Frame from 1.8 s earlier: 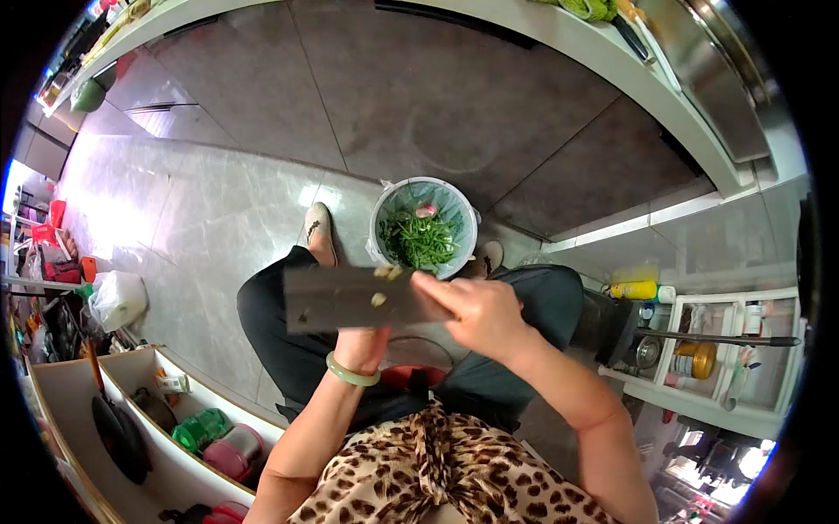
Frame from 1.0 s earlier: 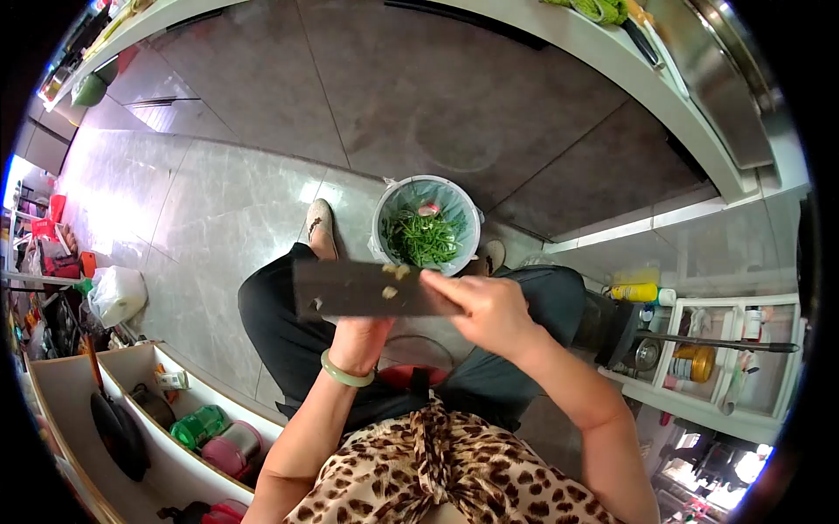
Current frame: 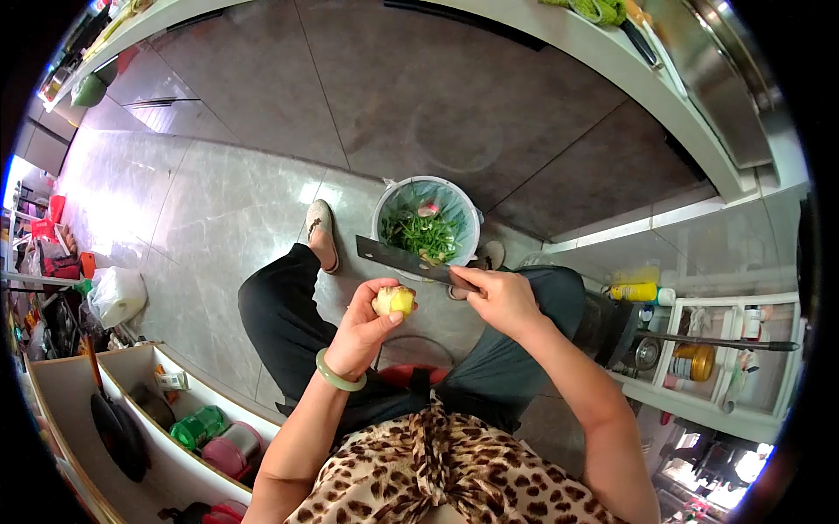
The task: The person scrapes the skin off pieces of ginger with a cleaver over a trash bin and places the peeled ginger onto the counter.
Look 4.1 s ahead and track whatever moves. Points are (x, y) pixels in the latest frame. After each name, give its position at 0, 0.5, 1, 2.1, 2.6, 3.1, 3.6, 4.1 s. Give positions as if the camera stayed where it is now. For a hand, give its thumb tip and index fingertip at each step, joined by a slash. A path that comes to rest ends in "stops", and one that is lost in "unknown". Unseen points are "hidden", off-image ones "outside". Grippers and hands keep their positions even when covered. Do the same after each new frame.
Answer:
steel cleaver: (412, 262) (364, 322) (418, 252) (351, 326) (397, 266) (363, 332) (400, 259) (361, 337)
piece of ginger: (395, 301) (392, 281) (388, 297) (387, 278) (389, 295) (393, 283) (390, 294) (395, 286)
left hand: (388, 291)/(385, 261) (380, 271)/(378, 255) (394, 286)/(370, 260) (350, 267)/(380, 249) (371, 278)/(381, 260) (351, 274)/(381, 254) (372, 279)/(380, 256) (364, 274)/(382, 254)
right hand: (459, 274)/(445, 243) (423, 303)/(404, 274) (461, 267)/(447, 243) (419, 309)/(392, 275) (446, 284)/(435, 247) (433, 314)/(404, 279) (452, 276)/(438, 242) (433, 315)/(404, 282)

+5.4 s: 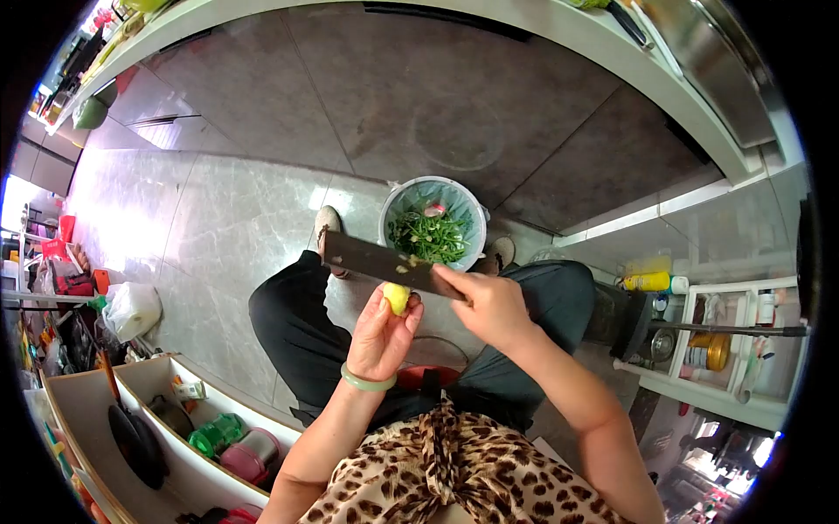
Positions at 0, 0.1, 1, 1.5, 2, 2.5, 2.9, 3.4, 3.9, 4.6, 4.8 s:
steel cleaver: (389, 265) (383, 279) (361, 338) (374, 297) (369, 333) (383, 290) (377, 332) (375, 337) (392, 281) (403, 275) (408, 251)
piece of ginger: (396, 296) (396, 306) (397, 286) (395, 286) (393, 287) (402, 285) (408, 284) (403, 288) (401, 293) (398, 299) (393, 285)
left hand: (372, 284)/(382, 262) (370, 283)/(381, 262) (363, 274)/(382, 258) (367, 278)/(382, 256) (366, 277)/(385, 257) (388, 280)/(386, 241) (388, 273)/(396, 249) (390, 274)/(392, 255) (404, 286)/(395, 257) (395, 285)/(385, 260) (386, 276)/(375, 248)
right hand: (445, 280)/(428, 248) (441, 284)/(424, 249) (429, 323)/(403, 280) (448, 292)/(420, 255) (444, 309)/(413, 278) (446, 286)/(426, 250) (448, 308)/(418, 279) (435, 312)/(416, 281) (454, 285)/(436, 250) (455, 277)/(436, 251) (458, 272)/(442, 238)

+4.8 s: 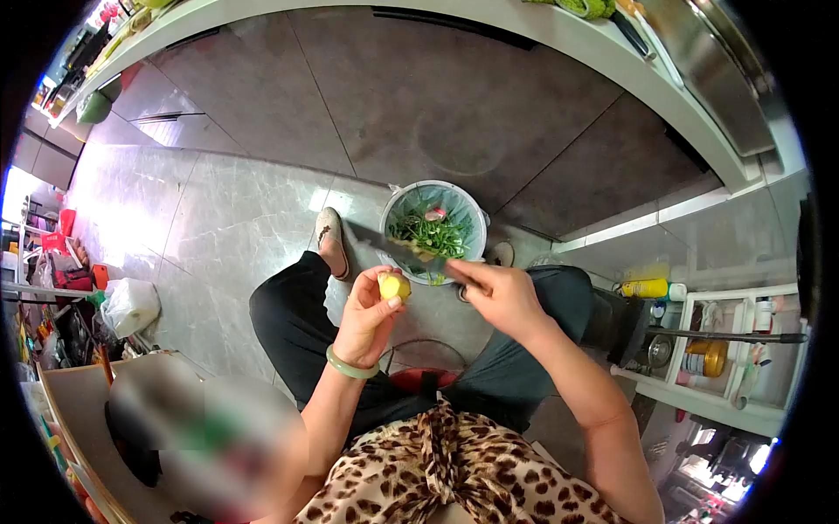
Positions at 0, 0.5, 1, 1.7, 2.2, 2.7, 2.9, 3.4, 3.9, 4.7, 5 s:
steel cleaver: (409, 253) (361, 333) (369, 338) (408, 274) (379, 332) (383, 339) (386, 338) (395, 287) (378, 333) stops
piece of ginger: (393, 287) (399, 279) (408, 283) (402, 297) (414, 289) stops
left hand: (387, 278)/(377, 249) (366, 265)/(391, 243) (377, 274)/(400, 249) (398, 280)/(398, 254) (389, 275)/(404, 246) (397, 284)/(407, 254) (398, 283)/(406, 255) (400, 283)/(402, 258) (380, 278)/(399, 249) (368, 282)/(401, 252) (375, 283)/(400, 253)
right hand: (459, 275)/(443, 241) (431, 317)/(408, 278) (440, 318)/(415, 281) (462, 280)/(446, 248) (444, 313)/(421, 283) (443, 314)/(423, 286) (445, 310)/(425, 284) (457, 290)/(437, 259) (441, 313)/(422, 280) (437, 317)/(411, 284) (436, 316)/(415, 284)

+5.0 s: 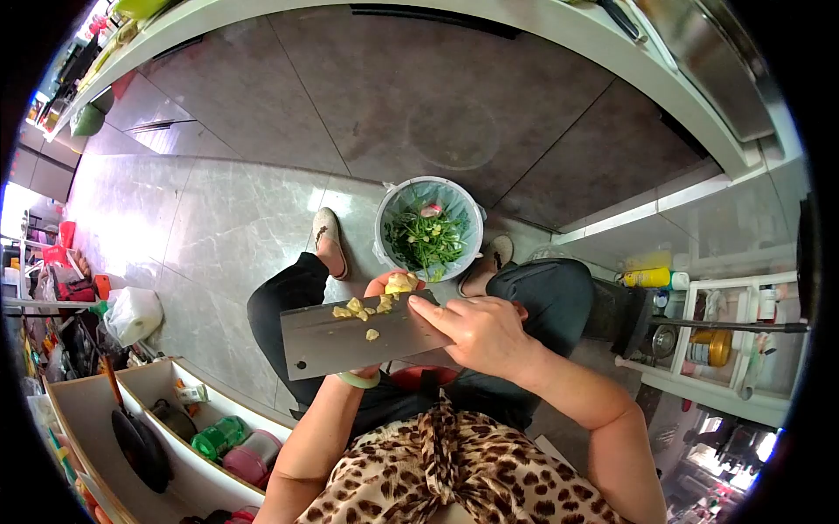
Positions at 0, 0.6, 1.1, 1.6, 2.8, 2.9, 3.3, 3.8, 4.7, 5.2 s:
steel cleaver: (367, 334) (377, 309) (373, 336) (408, 258) (383, 291) (370, 317) (369, 328) (396, 292) (376, 330) (402, 284)
left hand: (365, 280)/(392, 249) (391, 282)/(396, 260) (384, 279)/(400, 253) (400, 282)/(404, 258) (399, 271)/(386, 240) (387, 263)/(382, 240) (397, 271)/(381, 242) (403, 282)/(390, 250) (382, 271)/(388, 238) (412, 289)/(405, 257)
right hand: (430, 310)/(406, 279) (447, 289)/(424, 262) (439, 308)/(410, 280) (462, 265)/(446, 237) (438, 283)/(419, 255) (428, 297)/(408, 268) (429, 304)/(404, 275) (450, 277)/(430, 251) (433, 299)/(414, 276) (457, 279)/(439, 249)

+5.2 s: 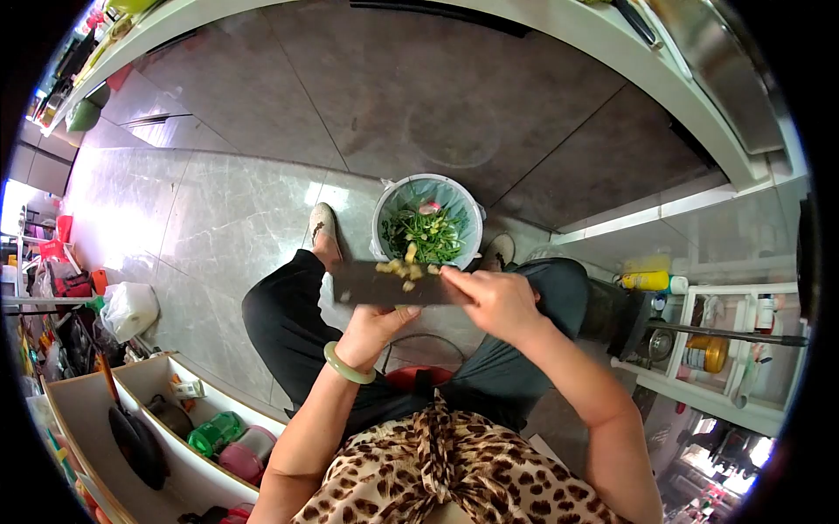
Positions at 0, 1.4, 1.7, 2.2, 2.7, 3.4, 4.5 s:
steel cleaver: (397, 284) (385, 275) (372, 318) (401, 263) (375, 314) (374, 301) (374, 310)
piece of ginger: hidden hidden (406, 270) (405, 290) (408, 269) stops
left hand: (407, 290)/(401, 256) (399, 267)/(396, 242) (386, 268)/(397, 241) (407, 279)/(396, 258) (401, 270)/(400, 244) (401, 261)/(399, 235) (408, 268)/(401, 243)
right hand: (453, 280)/(436, 250) (444, 264)/(424, 241) (425, 290)/(407, 266) (452, 266)/(438, 237) (430, 291)/(412, 266) (428, 286)/(412, 256) (433, 289)/(413, 257)

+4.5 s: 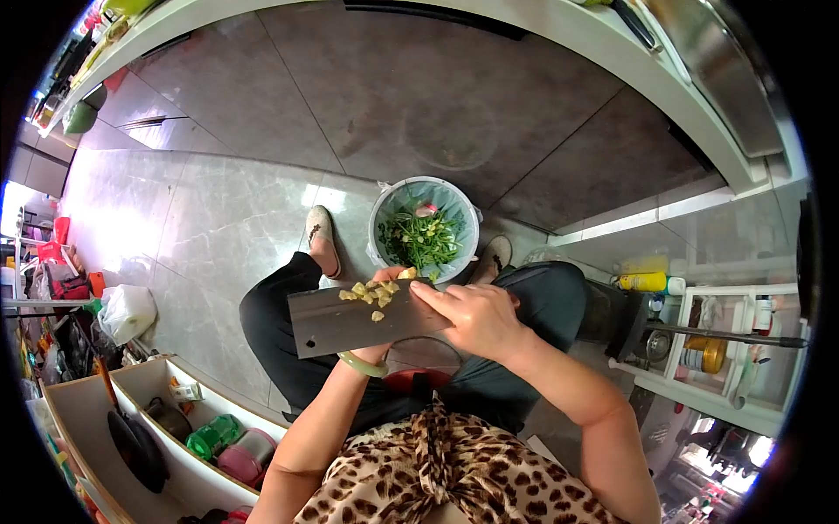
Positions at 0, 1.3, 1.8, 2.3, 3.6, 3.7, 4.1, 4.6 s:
steel cleaver: (368, 317) (410, 248) (372, 323) (396, 299) (364, 334) (368, 333) (397, 275) (362, 322)
piece of ginger: (406, 274) (392, 283) (400, 278) (397, 275) (395, 280) (397, 280) (398, 296) (391, 274)
left hand: (403, 275)/(397, 250) (376, 264)/(390, 248) (362, 275)/(386, 254) (371, 281)/(380, 258) (363, 269)/(383, 252) (358, 271)/(378, 253) (375, 272)/(399, 263) (345, 260)/(383, 241)
right hand: (428, 296)/(408, 264) (460, 257)/(443, 232) (433, 298)/(411, 272) (446, 280)/(431, 261) (429, 304)/(401, 275) (430, 302)/(403, 273) (446, 270)/(428, 244) (425, 295)/(402, 268)

